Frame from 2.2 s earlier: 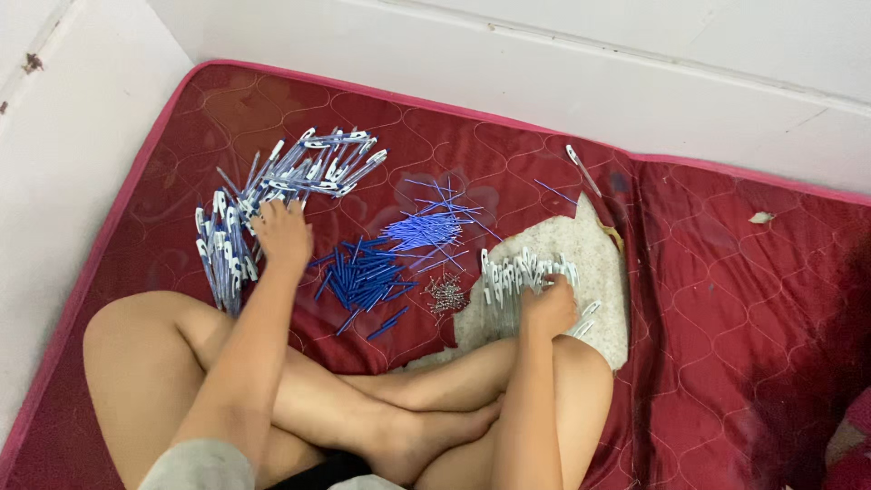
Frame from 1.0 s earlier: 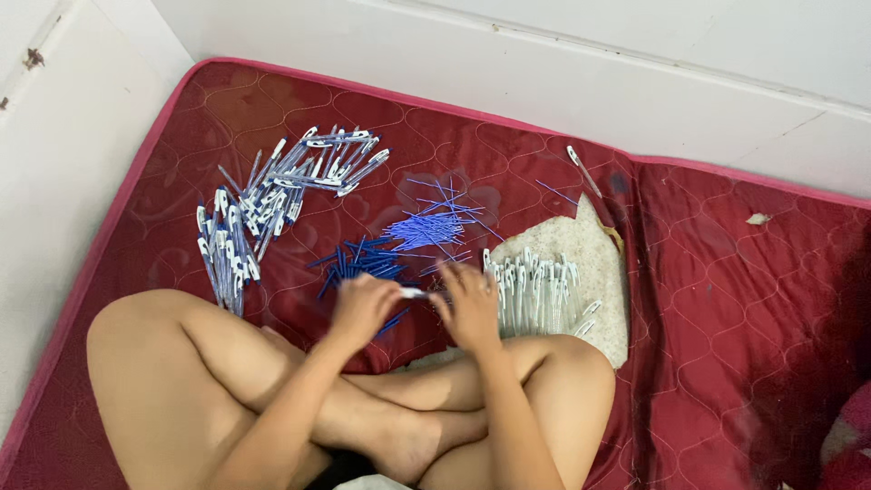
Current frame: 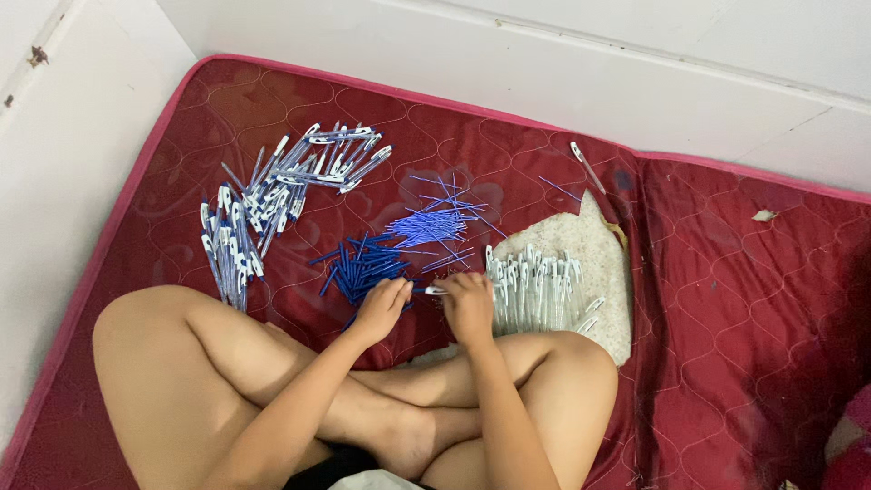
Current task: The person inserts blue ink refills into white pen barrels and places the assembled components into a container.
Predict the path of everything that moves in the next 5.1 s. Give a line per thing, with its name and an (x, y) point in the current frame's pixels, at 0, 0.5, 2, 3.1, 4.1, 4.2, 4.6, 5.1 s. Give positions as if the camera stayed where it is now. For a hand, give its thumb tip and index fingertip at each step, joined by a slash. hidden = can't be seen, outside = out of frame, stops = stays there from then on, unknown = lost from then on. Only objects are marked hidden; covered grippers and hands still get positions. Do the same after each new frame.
clear pen with white clip: (438, 290) (463, 288) (471, 287) (546, 280) hidden hidden hidden hidden
clear pen with white clip: hidden hidden hidden hidden (415, 289) (432, 300) (415, 298) (412, 302)
dark blue pen tube: (414, 290) (352, 267) hidden hidden hidden hidden hidden hidden
left hand: (411, 285)/(408, 300) (368, 273)/(361, 267) (433, 273)/(399, 277) (297, 235)/(276, 219) (406, 309)/(403, 306) (425, 325)/(418, 315) (398, 293)/(404, 301) (402, 293)/(399, 306)
right hand: (442, 292)/(434, 286) (470, 292)/(461, 287) (479, 290)/(472, 288) (528, 292)/(542, 276) (424, 297)/(428, 281) (430, 291)/(423, 286) (418, 298)/(416, 304) (414, 306)/(413, 305)

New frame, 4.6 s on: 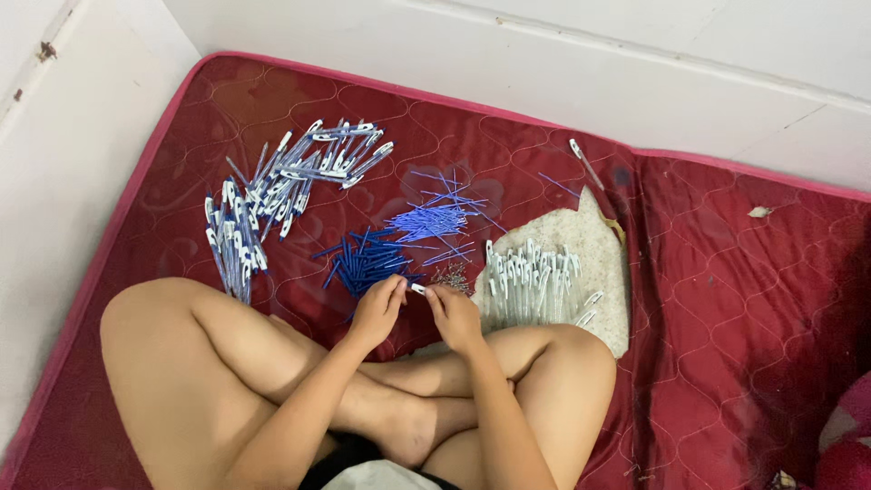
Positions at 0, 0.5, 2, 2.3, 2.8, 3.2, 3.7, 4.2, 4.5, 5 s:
clear pen with white clip: (419, 289) (417, 293) (453, 284) (460, 286) (486, 274) (538, 266) (547, 269) hidden hidden hidden
clear pen with white clip: hidden hidden hidden hidden hidden hidden (252, 212) (349, 252) (407, 290) (415, 288)
dark blue pen tube: hidden hidden (394, 279) (384, 276) (383, 261) hidden hidden hidden hidden hidden
thin blue ink refill: hidden hidden (419, 281) (410, 276) (430, 257) hidden hidden hidden hidden hidden
left hand: (404, 283)/(409, 291) (406, 283)/(403, 297) (395, 267)/(394, 286) (391, 265)/(380, 283) (415, 265)/(384, 274) (399, 222)/(372, 199) (297, 224)/(273, 217) (339, 268)/(335, 263) (412, 297)/(406, 281) (402, 285)/(404, 288)
right hand: (423, 288)/(420, 295) (419, 296)/(418, 295) (466, 284)/(456, 284) (471, 287)/(464, 288) (483, 281)/(490, 272) (524, 270)/(541, 264) (528, 274)/(546, 271) (472, 269)/(478, 256) (415, 296)/(416, 290) (422, 294)/(420, 291)

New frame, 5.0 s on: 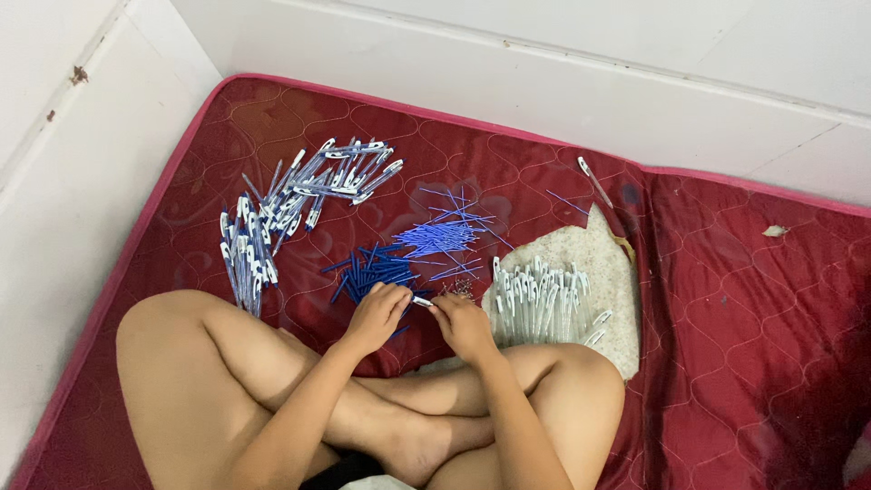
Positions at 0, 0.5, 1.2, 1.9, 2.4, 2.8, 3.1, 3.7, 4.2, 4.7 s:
clear pen with white clip: (423, 302) (417, 295) (430, 299) (479, 287) (469, 293) (480, 296) (503, 291) (561, 291) (567, 290) hidden
dark blue pen tube: hidden hidden (408, 297) (362, 281) hidden hidden hidden hidden hidden hidden
left hand: (410, 299)/(412, 302) (405, 290)/(407, 301) (406, 291)/(408, 305) (379, 289)/(368, 292) (461, 285)/(450, 290) (448, 286)/(424, 281) (451, 290)/(421, 272) (434, 228)/(407, 202) (320, 227)/(299, 217) (285, 235)/(283, 238)
right hand: (430, 308)/(428, 305) (423, 305)/(423, 296) (434, 306)/(433, 298) (479, 295)/(481, 289) (474, 303)/(470, 293) (495, 298)/(486, 298) (515, 296)/(509, 294) (550, 297)/(561, 291) (544, 297)/(566, 291) (536, 295)/(553, 281)

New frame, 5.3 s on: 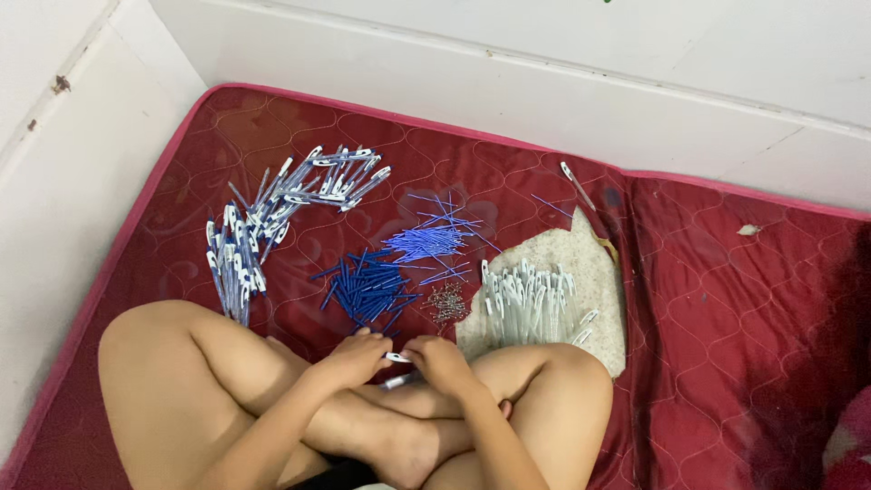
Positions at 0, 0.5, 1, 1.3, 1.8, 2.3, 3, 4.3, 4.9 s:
clear pen with white clip: (397, 357) (413, 333) (436, 317) (466, 311) (454, 311) (464, 309) (534, 282) hidden hidden
clear pen with white clip: (404, 380) (404, 380) (404, 380) (404, 380) (404, 380) (404, 380) (404, 380) (419, 327) (420, 325)
dark blue pen tube: hidden hidden (403, 312) (359, 287) hidden hidden hidden hidden hidden
thin blue ink refill: hidden hidden hidden hidden hidden (430, 297) (450, 277) hidden hidden
left hand: (390, 361)/(391, 353) (404, 326)/(396, 342) (394, 305)/(397, 323) (370, 295)/(375, 293) (444, 298)/(441, 315) (439, 297)/(413, 295) (446, 298)/(435, 284) (414, 320)/(405, 339) (415, 310)/(408, 332)
right hand: (400, 352)/(403, 356) (418, 331)/(416, 334) (432, 320)/(432, 313) (460, 317)/(463, 305) (454, 317)/(447, 314) (474, 312)/(464, 310) (527, 287)/(535, 279) (424, 329)/(424, 330) (424, 324)/(423, 327)

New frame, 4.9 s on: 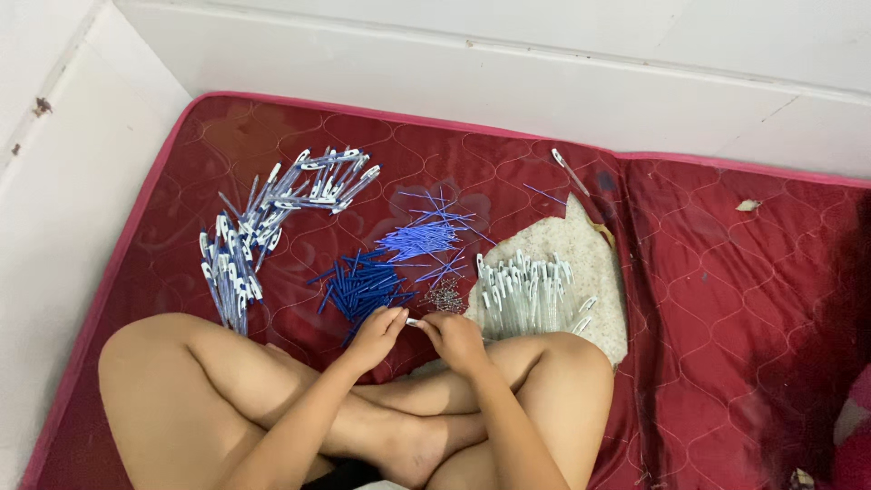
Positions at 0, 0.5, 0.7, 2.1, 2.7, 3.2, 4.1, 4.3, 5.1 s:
clear pen with white clip: (415, 323) (423, 318) (425, 315) (463, 303) (524, 289) (533, 277) (535, 279) (534, 279) hidden
clear pen with white clip: hidden hidden hidden hidden hidden hidden (206, 279) (209, 286) (400, 316)
dark blue pen tube: hidden hidden (406, 313) (352, 295) hidden hidden hidden hidden hidden
thin blue ink refill: hidden hidden hidden (397, 296) (390, 253) hidden hidden hidden hidden
left hand: (408, 309)/(404, 331) (409, 308)/(399, 329) (408, 306)/(400, 326) (360, 298)/(358, 315) (380, 254)/(385, 264) (367, 282)/(360, 277) (251, 279)/(229, 279) (260, 278)/(230, 281) (395, 319)/(392, 312)
right hand: (418, 322)/(418, 325) (417, 322)/(419, 315) (420, 319)/(422, 313) (473, 304)/(464, 306) (518, 300)/(519, 288) (521, 288)/(527, 278) (525, 285)/(531, 275) (525, 284)/(530, 274) (409, 321)/(417, 322)

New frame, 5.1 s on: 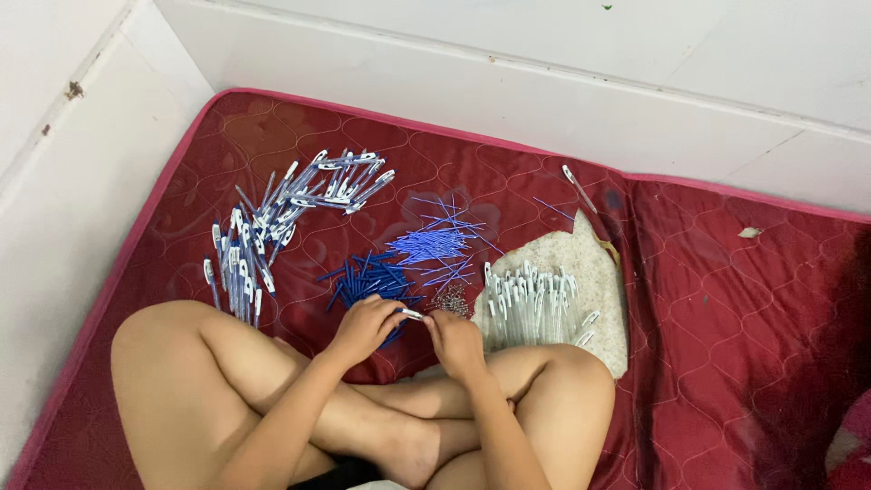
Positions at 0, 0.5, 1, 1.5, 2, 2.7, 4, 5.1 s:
clear pen with white clip: (412, 314) (411, 320) (427, 313) (456, 309) (468, 303) (463, 296) (545, 298) hidden
clear pen with white clip: hidden hidden hidden hidden hidden hidden (245, 274) (409, 334)
dark blue pen tube: hidden hidden (395, 303) (384, 302) (376, 299) (401, 305) hidden hidden
left hand: (408, 317)/(405, 310) (403, 308)/(388, 335) (393, 300)/(389, 316) (379, 299)/(382, 315) (371, 301)/(375, 311) (402, 311)/(404, 313) (301, 283)/(274, 283) (398, 332)/(399, 330)
right hand: (421, 320)/(428, 322) (420, 323)/(422, 320) (428, 317)/(427, 312) (468, 315)/(463, 311) (486, 309)/(480, 305) (460, 301)/(462, 305) (528, 303)/(543, 294) (412, 340)/(416, 307)

